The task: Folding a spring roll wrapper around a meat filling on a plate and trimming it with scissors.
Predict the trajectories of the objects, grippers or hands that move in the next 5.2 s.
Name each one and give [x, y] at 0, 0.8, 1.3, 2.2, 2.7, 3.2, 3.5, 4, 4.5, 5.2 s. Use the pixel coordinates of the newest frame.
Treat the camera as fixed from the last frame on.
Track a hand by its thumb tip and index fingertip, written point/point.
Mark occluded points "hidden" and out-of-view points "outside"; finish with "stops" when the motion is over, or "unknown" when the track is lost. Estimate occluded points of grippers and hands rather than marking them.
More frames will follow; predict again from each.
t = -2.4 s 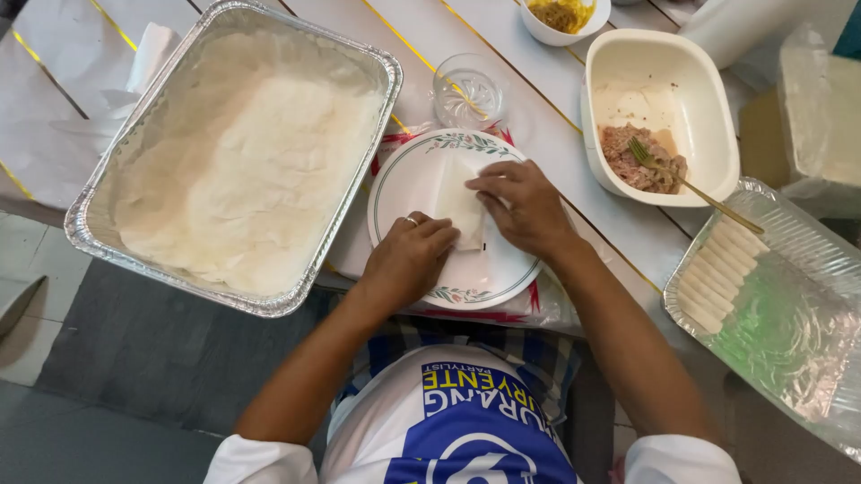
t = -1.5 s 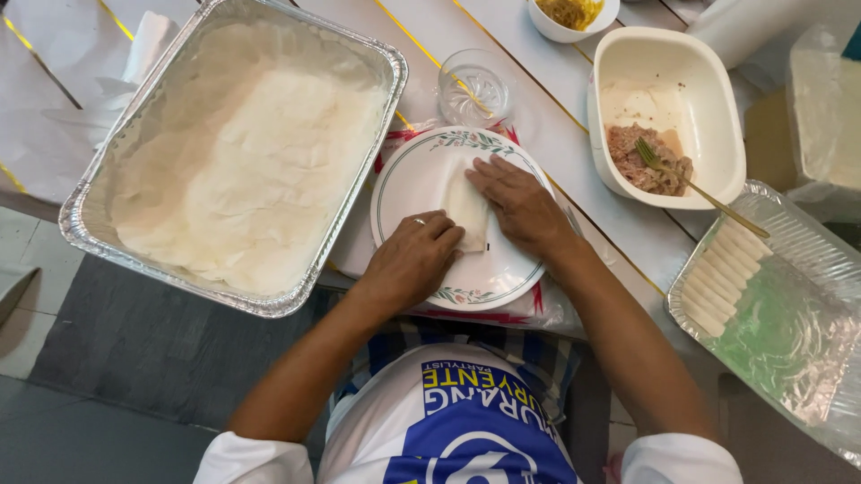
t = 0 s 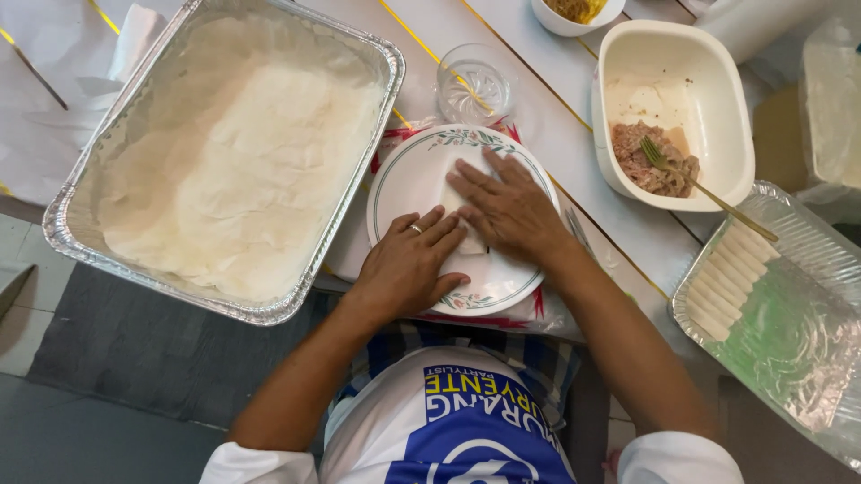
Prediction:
folded spring roll wrapper with meat filling: [461, 215] [466, 209] [466, 208] [463, 201] [465, 201] [457, 196] [458, 206] [461, 201] stops
right hand: [454, 211]/[446, 178] [490, 225]/[478, 195] [488, 223]/[478, 194] [462, 115]/[471, 99] [467, 112]/[472, 106] [456, 227]/[438, 187] [457, 224]/[437, 177] [471, 225]/[465, 177] [508, 189]/[496, 153] [466, 108]/[469, 104]

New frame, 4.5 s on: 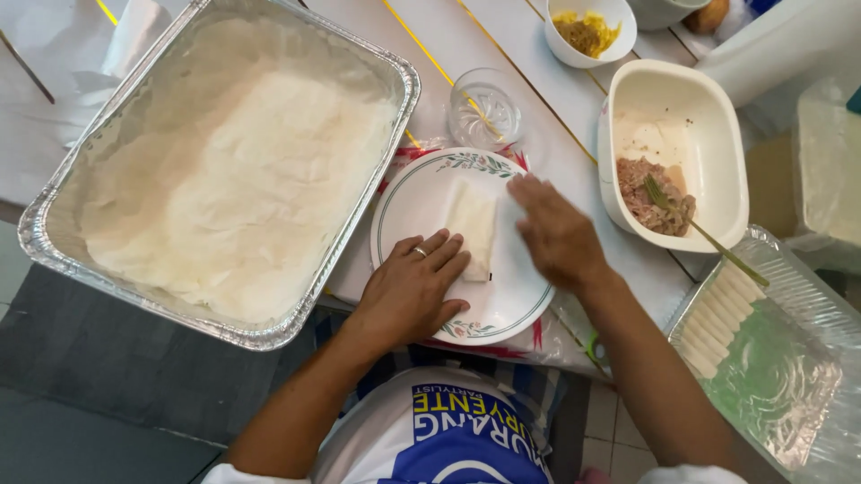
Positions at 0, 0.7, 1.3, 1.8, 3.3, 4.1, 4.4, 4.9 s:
right hand: [519, 223]/[508, 185] [480, 137]/[481, 130] [486, 293]/[487, 234] [476, 310]/[472, 245] [487, 319]/[478, 258] [466, 283]/[469, 268] [465, 281]/[470, 274] [478, 291]/[486, 270]

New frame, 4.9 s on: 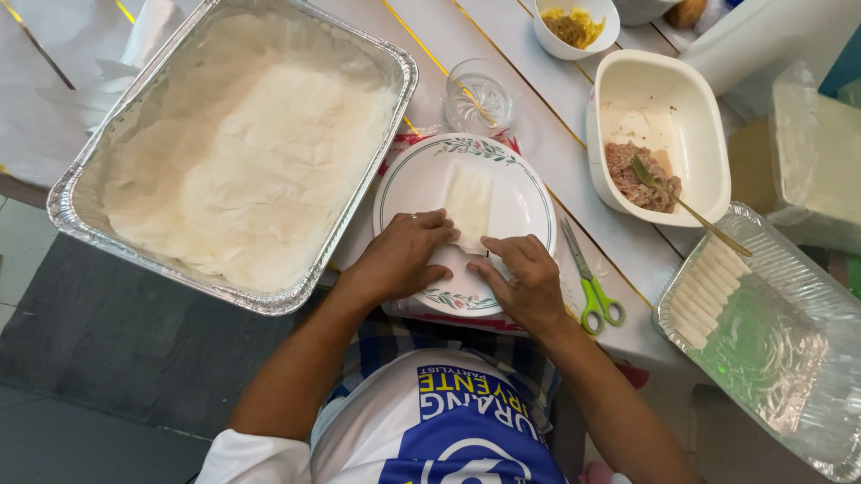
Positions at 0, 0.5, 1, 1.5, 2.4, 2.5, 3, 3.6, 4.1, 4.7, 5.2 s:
left hand: [448, 277]/[455, 241] [450, 267]/[458, 236] [449, 266]/[458, 238] [453, 264]/[460, 237] [450, 242]/[459, 229] [450, 242]/[458, 230] [453, 242]/[453, 240] [455, 240]/[455, 237] stops
right hand: [474, 261]/[481, 240] [471, 254]/[469, 236] [496, 282]/[501, 264] [590, 315]/[603, 307] [482, 264]/[484, 237] [479, 253]/[481, 233] [474, 251]/[474, 237] [475, 243]/[474, 235] [478, 244]/[476, 229] [580, 309]/[599, 285] [594, 314]/[604, 301]

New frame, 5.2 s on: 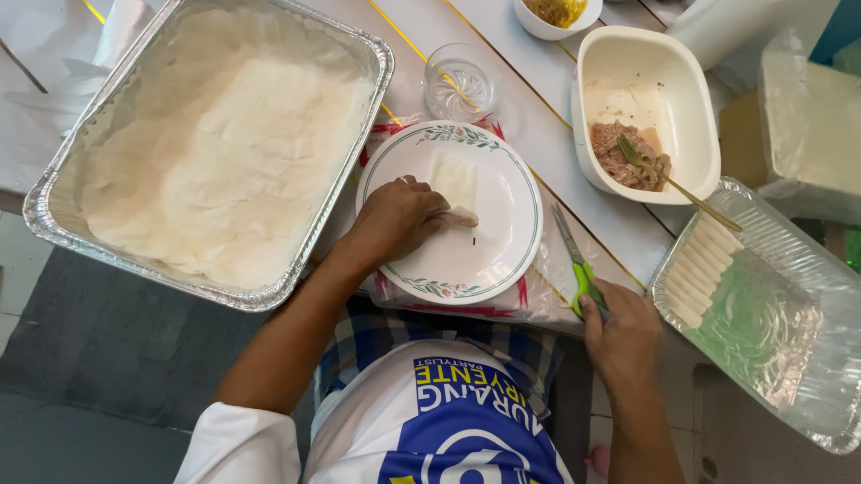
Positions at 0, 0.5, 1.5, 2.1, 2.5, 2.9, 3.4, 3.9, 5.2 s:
green-handled scissors: [580, 268] [575, 273] [584, 286] [582, 300] [594, 312] [556, 293] [516, 247] [513, 244] [511, 238]
right hand: [582, 297]/[593, 283] [584, 308]/[596, 296] [585, 321]/[599, 292] [594, 330]/[603, 301] [604, 344]/[615, 313] [568, 340]/[569, 296] [534, 287]/[539, 248] [541, 279]/[530, 243] [542, 270]/[528, 234]

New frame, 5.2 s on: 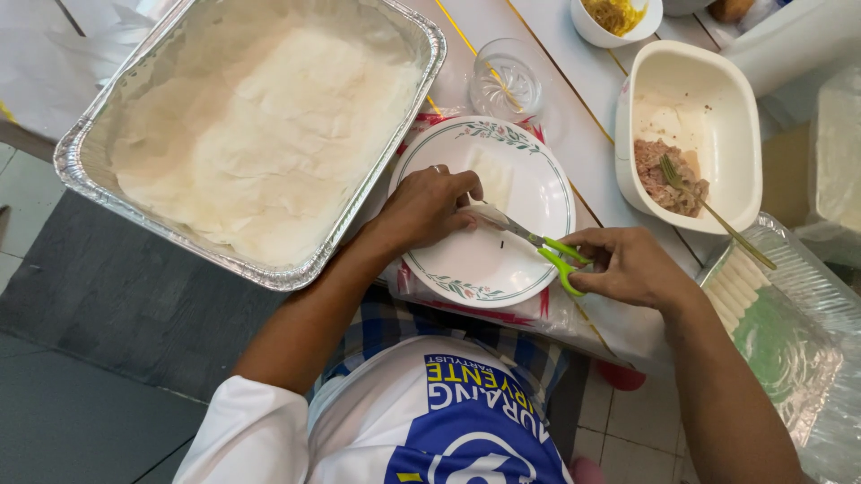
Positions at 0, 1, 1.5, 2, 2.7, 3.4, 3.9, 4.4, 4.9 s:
green-handled scissors: [545, 246] [539, 244] [534, 241] [535, 239] [526, 237] stops
right hand: [573, 282]/[562, 244] [570, 280]/[557, 244] [566, 276]/[556, 242] [568, 273]/[556, 240] [562, 269]/[550, 237] [559, 268]/[545, 236] [562, 265]/[547, 237] [553, 266]/[540, 236] [554, 265]/[539, 234]

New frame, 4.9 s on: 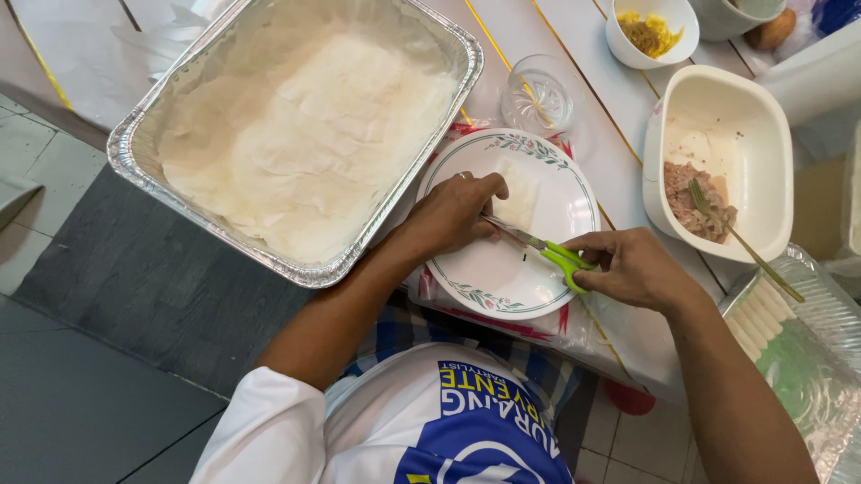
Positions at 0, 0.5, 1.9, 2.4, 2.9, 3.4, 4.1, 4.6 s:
green-handled scissors: [548, 249] [547, 250] [639, 278] [646, 282] stops
left hand: [492, 235]/[503, 199] [491, 236]/[502, 200] [491, 236]/[498, 217] [494, 236]/[501, 211] [495, 233]/[503, 206] [494, 233]/[497, 221] [494, 239]/[495, 231] [494, 237]/[496, 230]
right hand: [578, 281]/[564, 249] [577, 277]/[565, 246] [642, 316]/[657, 314] [562, 251]/[565, 231] [518, 238]/[512, 230] [612, 276]/[608, 268] [522, 253]/[524, 240] [535, 233]/[539, 219]

